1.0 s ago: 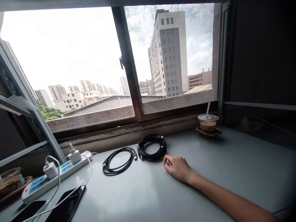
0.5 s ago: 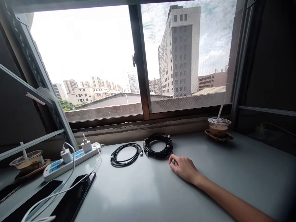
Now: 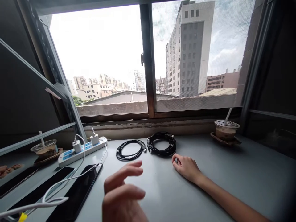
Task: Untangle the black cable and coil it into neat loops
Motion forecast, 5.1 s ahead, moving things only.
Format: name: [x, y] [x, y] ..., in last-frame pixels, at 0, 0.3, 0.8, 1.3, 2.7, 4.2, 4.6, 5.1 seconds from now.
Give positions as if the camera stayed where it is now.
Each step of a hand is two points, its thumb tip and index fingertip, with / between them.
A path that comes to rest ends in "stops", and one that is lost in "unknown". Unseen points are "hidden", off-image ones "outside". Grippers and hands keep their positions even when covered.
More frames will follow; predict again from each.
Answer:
thin black HDMI cable: [131, 150] [131, 150] [131, 150] [131, 150] [131, 125] [145, 112] [152, 108] [151, 113]
left hand: [132, 204]/[142, 186] [161, 144]/[167, 143] [146, 104]/[148, 110] [144, 139]/[140, 140] [123, 116]/[125, 115] [144, 115]/[142, 99] [125, 105]/[123, 93] [145, 101]/[146, 110]
right hand: [176, 162]/[174, 164] [176, 163]/[174, 165] [176, 164]/[175, 166] [176, 164]/[175, 166] [176, 164]/[174, 166] [146, 111]/[145, 114] [158, 107]/[157, 104] [142, 127]/[136, 121]

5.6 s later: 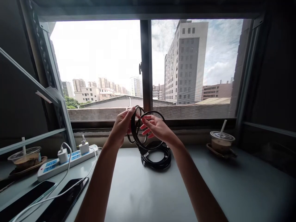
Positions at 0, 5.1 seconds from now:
thin black HDMI cable: [145, 128] [143, 122]
left hand: [135, 107]/[139, 117] [78, 111]/[84, 120]
right hand: [141, 119]/[141, 120] [213, 103]/[197, 108]

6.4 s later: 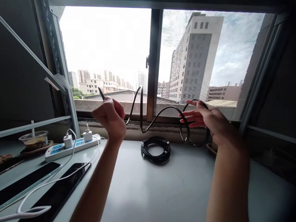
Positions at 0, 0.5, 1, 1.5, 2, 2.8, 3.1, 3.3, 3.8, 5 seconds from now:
thin black HDMI cable: [155, 117] [140, 120] [153, 107] [162, 119] [176, 114] [167, 123] [160, 118] [155, 128] [158, 135] [163, 119]
left hand: [109, 93]/[123, 120] [105, 90]/[113, 121] [155, 118]/[143, 137] [171, 144]/[152, 149] [157, 169]/[169, 167] [154, 115]/[144, 96] [151, 108]/[152, 109] [148, 109]/[141, 122] [151, 114]/[146, 125] [163, 119]/[160, 138]
right hand: [195, 100]/[185, 101] [164, 107]/[157, 110] [163, 100]/[153, 102] [168, 101]/[164, 105] [178, 100]/[177, 104] [172, 111]/[166, 117] [169, 119]/[165, 125] [161, 116]/[162, 116] [155, 121]/[151, 114] [166, 97]/[167, 93]

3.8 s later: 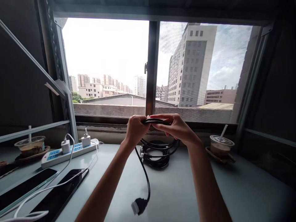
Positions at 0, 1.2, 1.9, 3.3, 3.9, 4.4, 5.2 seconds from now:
thin black HDMI cable: [156, 139] [161, 123] [159, 112] [155, 126] [158, 131] [161, 130] [161, 130]
left hand: [150, 118]/[145, 129] [161, 123]/[159, 142] [146, 116]/[133, 97] [143, 102]/[152, 114] [153, 108]/[156, 115] [152, 106]/[157, 108] [146, 107]/[146, 110]
right hand: [153, 125]/[149, 118] [163, 103]/[164, 98] [179, 99]/[176, 108] [166, 107]/[164, 103] [166, 107]/[164, 107] [168, 105]/[168, 110] [167, 105]/[168, 110]

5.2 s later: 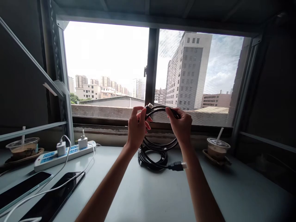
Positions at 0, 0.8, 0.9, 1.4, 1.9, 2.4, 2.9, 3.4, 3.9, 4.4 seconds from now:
thin black HDMI cable: [160, 132] [158, 132] [158, 132] [155, 145] [162, 119] [155, 129] [149, 136] [156, 134] [157, 137] [156, 138]
left hand: [146, 109]/[146, 112] [151, 108]/[149, 119] [153, 111]/[148, 119] [156, 117]/[149, 119] [151, 112]/[148, 120] [149, 110]/[136, 123] [147, 112]/[133, 124] [156, 112]/[142, 128] [161, 114]/[145, 129] [159, 114]/[143, 127]
right hand: [167, 108]/[167, 113] [167, 107]/[168, 111] [167, 108]/[167, 113] [152, 124]/[148, 119] [177, 106]/[176, 101] [161, 116]/[163, 122] [152, 120]/[158, 130] [157, 118]/[160, 130] [158, 120]/[165, 134] [157, 118]/[162, 130]

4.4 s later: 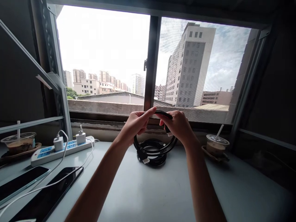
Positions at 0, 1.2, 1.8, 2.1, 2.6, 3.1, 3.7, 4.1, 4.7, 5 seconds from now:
thin black HDMI cable: [155, 134] [149, 129] [148, 128] [152, 130] [160, 119] [157, 122] [163, 122] [164, 129] [158, 131] [153, 135]
left hand: [159, 109]/[141, 122] [145, 104]/[131, 117] [145, 103]/[129, 117] [149, 113]/[130, 123] [153, 118]/[149, 125] [145, 124]/[147, 128] [148, 121]/[151, 125] [152, 121]/[151, 124] [153, 117]/[147, 124] [153, 115]/[144, 125]
right hand: [156, 113]/[162, 126] [149, 119]/[153, 107] [150, 111]/[150, 115] [157, 109]/[157, 118] [169, 98]/[167, 103] [163, 104]/[163, 104] [171, 103]/[168, 103] [163, 109]/[160, 106] [157, 112]/[156, 108] [151, 117]/[149, 112]

